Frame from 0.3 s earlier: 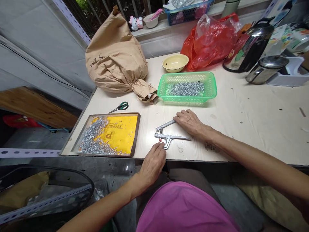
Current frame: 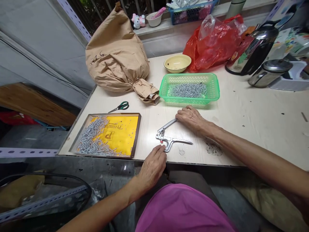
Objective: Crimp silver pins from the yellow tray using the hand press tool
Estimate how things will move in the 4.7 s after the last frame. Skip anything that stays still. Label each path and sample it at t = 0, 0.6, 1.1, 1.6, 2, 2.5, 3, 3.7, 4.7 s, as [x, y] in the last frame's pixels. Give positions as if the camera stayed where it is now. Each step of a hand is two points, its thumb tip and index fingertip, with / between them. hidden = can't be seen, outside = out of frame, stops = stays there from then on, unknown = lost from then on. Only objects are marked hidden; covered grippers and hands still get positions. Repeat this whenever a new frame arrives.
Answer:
silver hand press tool: [169, 139] [169, 137] [169, 136] [169, 137] [168, 136] [169, 138] [167, 140] [173, 141] [176, 143]
left hand: [164, 160]/[168, 160] [161, 142]/[160, 145] [162, 144]/[159, 148] [163, 145]/[159, 147] [163, 144]/[159, 146] [162, 146]/[159, 148] [161, 148]/[158, 150] [177, 148]/[173, 136] [175, 143]/[173, 142]
right hand: [180, 118]/[180, 120] [181, 119]/[180, 122] [182, 119]/[180, 122] [181, 118]/[178, 122] [181, 118]/[177, 121] [176, 139]/[176, 124] [177, 144]/[175, 125] [179, 143]/[177, 135] [180, 144]/[180, 142]

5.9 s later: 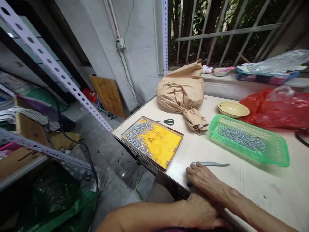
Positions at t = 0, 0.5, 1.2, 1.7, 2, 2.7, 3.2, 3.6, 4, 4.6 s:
silver hand press tool: [205, 173] [205, 176] [205, 176] [208, 169] [206, 170] [205, 171] [206, 171] [204, 171] [205, 171] [214, 174]
small silver pin: hidden hidden hidden [159, 132] [194, 162] [193, 173] [195, 171] [194, 172] [194, 173] hidden
left hand: [235, 229]/[233, 196] [202, 172]/[200, 163] [148, 132]/[147, 132] [160, 134]/[159, 134] [194, 163]/[191, 163] [196, 172]/[192, 173] [198, 173]/[192, 174] [198, 173]/[193, 175] [197, 172]/[190, 176] [213, 180]/[216, 169]
right hand: [191, 176]/[191, 180] [257, 128]/[253, 122] [222, 180]/[219, 163] [219, 184]/[214, 173] [219, 183]/[213, 178] [221, 182]/[214, 179] [222, 183]/[215, 180] [217, 185]/[221, 158] [217, 181]/[221, 168] [220, 181]/[219, 173]

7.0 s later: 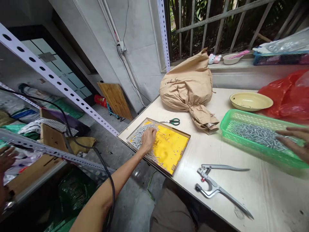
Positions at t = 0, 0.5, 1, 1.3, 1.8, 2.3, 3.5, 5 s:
silver hand press tool: [215, 185] [215, 185] [214, 183] [214, 184] [214, 184] [214, 184] [214, 177] [213, 176]
small silver pin: hidden hidden hidden [162, 148] [161, 152] [164, 149] [201, 175] [200, 178]
left hand: [155, 131]/[156, 132] [154, 131]/[154, 133] [155, 138]/[157, 139] [162, 149]/[163, 149] [161, 154]/[162, 154] [164, 149]/[163, 148] [206, 174]/[203, 174] [211, 185]/[201, 183]

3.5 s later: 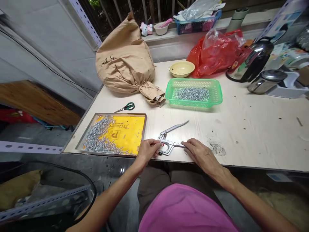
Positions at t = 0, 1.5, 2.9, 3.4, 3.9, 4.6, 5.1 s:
left hand: [163, 143]/[162, 144] [168, 149]/[162, 152] [172, 136]/[173, 133] unknown
right hand: [187, 149]/[181, 145] [182, 148]/[178, 125] unknown

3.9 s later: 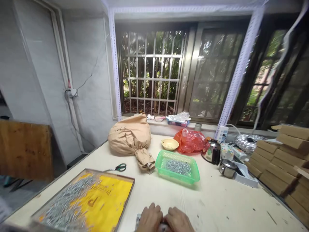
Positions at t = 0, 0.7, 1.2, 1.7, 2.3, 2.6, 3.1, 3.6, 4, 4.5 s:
silver hand press tool: [163, 227] outside outside [155, 223] [159, 215] [157, 214] [157, 225] [157, 224] [156, 213] [157, 224]
small silver pin: hidden outside outside outside hidden hidden hidden hidden hidden [178, 156]
small silver pin: hidden hidden hidden [103, 186] [108, 191] [124, 203] hidden hidden hidden [142, 229]
left hand: [161, 224]/[162, 221] [101, 187]/[102, 190] [99, 187]/[98, 193] [100, 187]/[101, 189] [106, 194]/[105, 195] [123, 203]/[122, 203] outside outside outside [143, 229]/[143, 231]

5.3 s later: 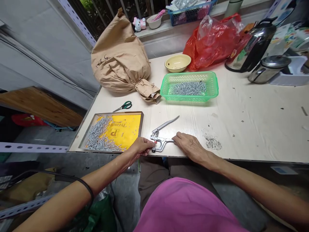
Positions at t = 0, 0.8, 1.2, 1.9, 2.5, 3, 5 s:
silver hand press tool: [163, 139] [163, 140] [163, 140] [163, 141] [163, 138] [170, 136] [167, 137]
left hand: [160, 143]/[154, 147] [160, 148]/[154, 151] [162, 148]/[154, 152] [161, 147]/[154, 153] [155, 148]/[153, 149] [166, 140]/[171, 128] [190, 159]/[189, 146]
right hand: [177, 141]/[177, 144] [174, 146]/[169, 125] [175, 146]/[169, 123] [173, 144]/[174, 132] [175, 143]/[175, 136] [173, 146]/[172, 129] [158, 149]/[158, 150]

